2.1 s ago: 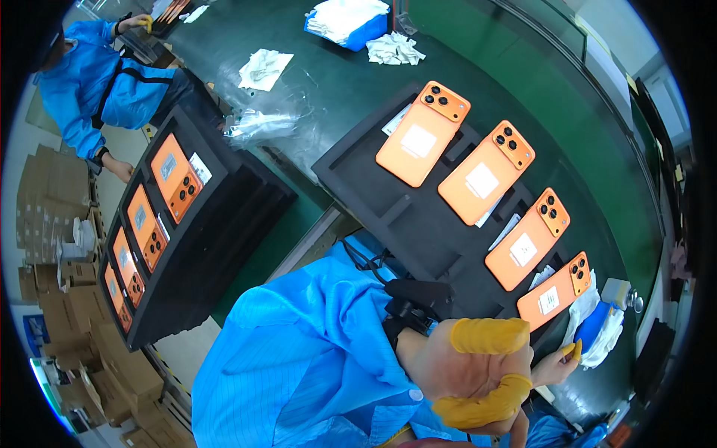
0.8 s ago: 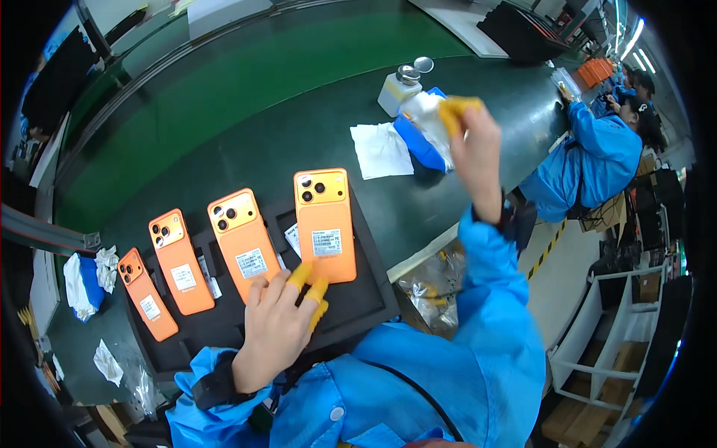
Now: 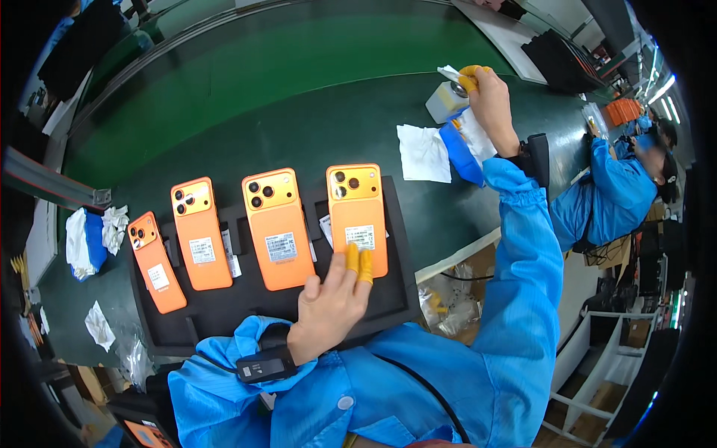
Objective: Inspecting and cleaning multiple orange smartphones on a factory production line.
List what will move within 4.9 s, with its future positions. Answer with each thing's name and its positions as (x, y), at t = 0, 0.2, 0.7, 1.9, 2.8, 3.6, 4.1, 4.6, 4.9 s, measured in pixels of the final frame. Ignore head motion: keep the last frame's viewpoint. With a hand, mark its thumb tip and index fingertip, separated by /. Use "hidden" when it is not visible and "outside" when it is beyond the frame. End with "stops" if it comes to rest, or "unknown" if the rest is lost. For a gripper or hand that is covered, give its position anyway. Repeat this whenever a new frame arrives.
small white cleaning wipe: (450, 74) (449, 72) (335, 205) (341, 205) (348, 252) (271, 181) (264, 224) (255, 171) (260, 218)
left hand: (355, 281)/(356, 264) (360, 309)/(358, 306) (364, 313)/(360, 308) (364, 310)/(359, 306) (363, 317)/(352, 314) (308, 319)/(299, 301) (320, 320)/(308, 308) (313, 324)/(300, 302) (320, 320)/(308, 307)
right hand: (470, 84)/(466, 74) (465, 88)/(462, 76) (367, 202)/(361, 194) (371, 212)/(365, 202) (372, 253)/(368, 244) (298, 188)/(290, 173) (290, 207)/(277, 202) (283, 176)/(274, 167) (286, 203)/(273, 196)

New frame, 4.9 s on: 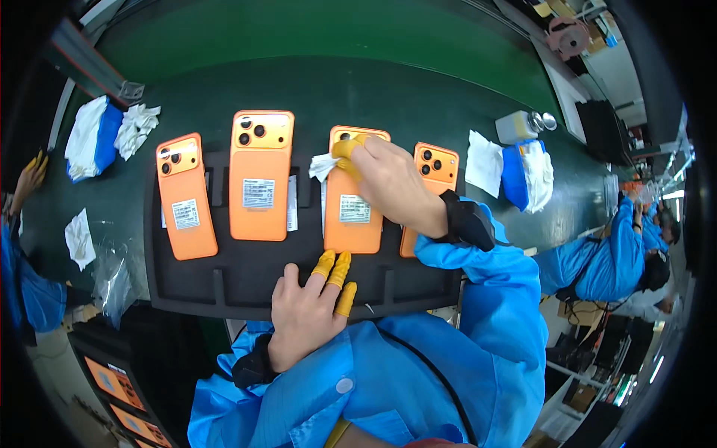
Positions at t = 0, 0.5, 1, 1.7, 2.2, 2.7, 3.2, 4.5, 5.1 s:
small white cleaning wipe: (322, 166) (337, 121) (342, 199) (322, 165) (329, 250) (321, 253) (236, 147) (264, 130) (290, 113)
black foam phone tray: (303, 235) (303, 235) (303, 235) (303, 235) (303, 235) (296, 236) (318, 250) stops
left hand: (346, 288)/(337, 272) (347, 288)/(334, 277) (348, 294)/(335, 278) (341, 299)/(333, 280) (327, 286)/(325, 272) (247, 267)/(236, 241) (299, 302)/(292, 275) (294, 302)/(290, 280) (293, 301)/(289, 274)
right hand: (353, 160)/(346, 148) (371, 138)/(361, 123) (374, 192)/(368, 181) (362, 179)/(347, 157) (365, 258)/(361, 251) (354, 251)/(346, 247) (274, 153)/(261, 144) (302, 124)/(296, 118) (322, 114)/(315, 104)

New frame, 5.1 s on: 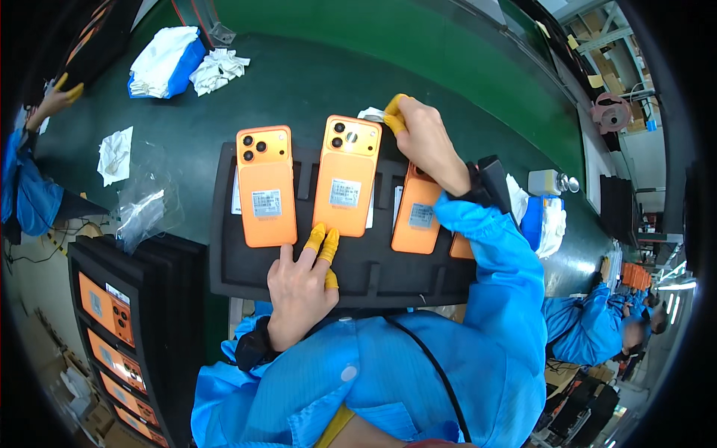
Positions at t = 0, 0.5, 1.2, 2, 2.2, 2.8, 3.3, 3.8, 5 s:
small white cleaning wipe: (372, 114) (365, 113) (331, 126) (322, 135) (312, 233) (280, 143) (259, 177) (248, 149) (261, 156)
left hand: (318, 278)/(324, 253) (319, 277)/(324, 253) (316, 280)/(321, 259) (323, 272)/(325, 250) (291, 257)/(284, 239) (280, 269)/(254, 240) stops
right hand: (399, 125)/(396, 115) (389, 126)/(386, 114) (354, 142)/(352, 135) (348, 152)/(346, 143) (336, 233)/(328, 226) (304, 157)/(298, 146) (281, 177)/(271, 172) (274, 167)/(264, 161) (287, 171)/(281, 162)

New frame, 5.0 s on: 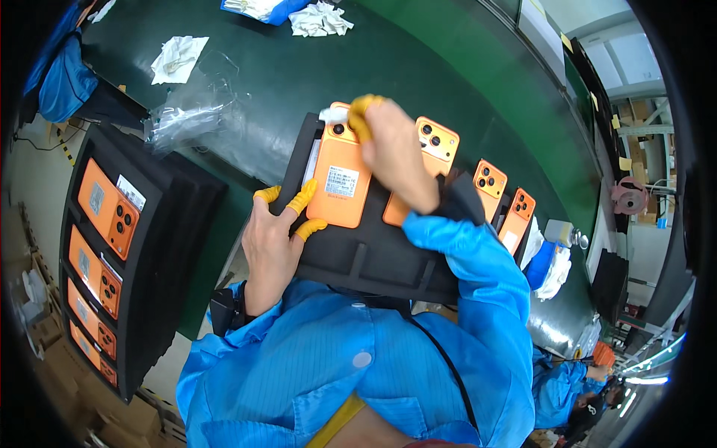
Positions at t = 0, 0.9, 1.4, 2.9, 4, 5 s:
small white cleaning wipe: (333, 114) (328, 110) (330, 237) (517, 289) stops
small white cleaning wipe: hidden hidden hidden (553, 270) (417, 253) (401, 223)
black foam phone tray: (417, 226) (417, 226) (415, 232) (391, 233) stops
left hand: (314, 224)/(306, 190) (317, 223)/(300, 181) (292, 239)/(274, 181) (385, 273)/(412, 250) (416, 265)/(415, 242) (370, 252)/(370, 239)
right hand: (360, 135)/(360, 124) (356, 118)/(351, 107) (349, 240)/(344, 235) (555, 268)/(562, 266) (442, 257)/(449, 240) (443, 187)/(455, 190)

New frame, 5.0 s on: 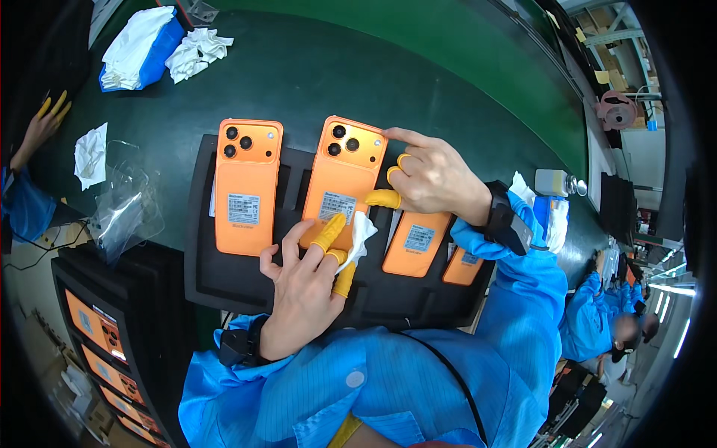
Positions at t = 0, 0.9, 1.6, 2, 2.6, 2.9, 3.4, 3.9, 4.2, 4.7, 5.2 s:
small white cleaning wipe: (360, 236) (361, 237) (362, 237) (361, 236) (363, 236) (362, 236) (365, 238) (365, 242) (365, 245) (364, 247) (360, 255)
left hand: (336, 278)/(331, 267) (338, 277)/(330, 267) (335, 280)/(332, 267) (333, 281)/(333, 265) (337, 280)/(331, 267) (337, 278)/(330, 268) (335, 282)/(332, 269) (333, 288)/(335, 276) (334, 287)/(334, 277) (335, 288)/(332, 278) (330, 293)/(327, 283)
right hand: (395, 183)/(411, 180) (398, 181)/(413, 179) (393, 181)/(420, 176) (402, 178)/(420, 169) (406, 174)/(417, 166) (403, 174)/(420, 165) (404, 140)/(410, 133) (397, 127)/(387, 117) (393, 132)/(380, 126) (390, 135)/(380, 128) (401, 138)/(386, 133)

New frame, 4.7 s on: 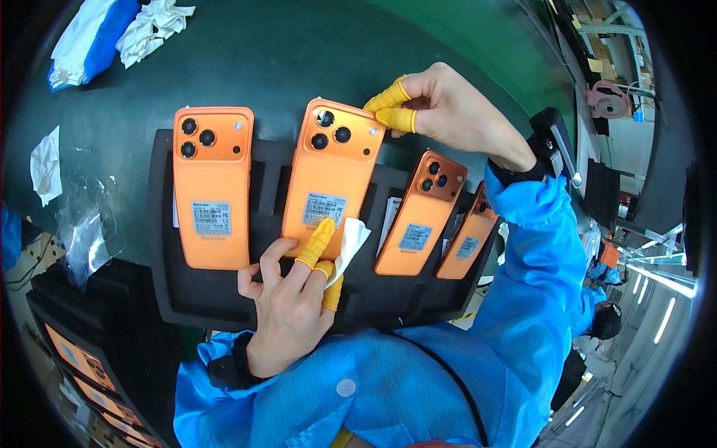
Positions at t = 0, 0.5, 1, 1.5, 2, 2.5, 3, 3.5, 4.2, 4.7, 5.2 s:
small white cleaning wipe: (352, 243) (347, 250) (348, 250) (350, 251) (350, 252) (350, 250) (350, 251) (353, 250) (352, 246) (357, 228) (354, 215)
left hand: (322, 289)/(319, 279) (317, 294)/(313, 285) (319, 297)/(313, 287) (318, 300)/(314, 291) (321, 296)/(313, 292) (323, 295)/(313, 293) (321, 300)/(316, 290) (322, 298)/(317, 287) (317, 295)/(315, 280) (335, 270)/(335, 247) (330, 259)/(331, 229)
right hand: (384, 117)/(372, 108) (397, 121)/(379, 113) (392, 122)/(373, 120) (384, 121)/(375, 118) (385, 115)/(386, 108) (403, 124)/(400, 103) (398, 126)/(397, 110) (392, 121)/(393, 109) (400, 109)/(394, 94) (395, 112)/(382, 108) (387, 104)/(378, 94)

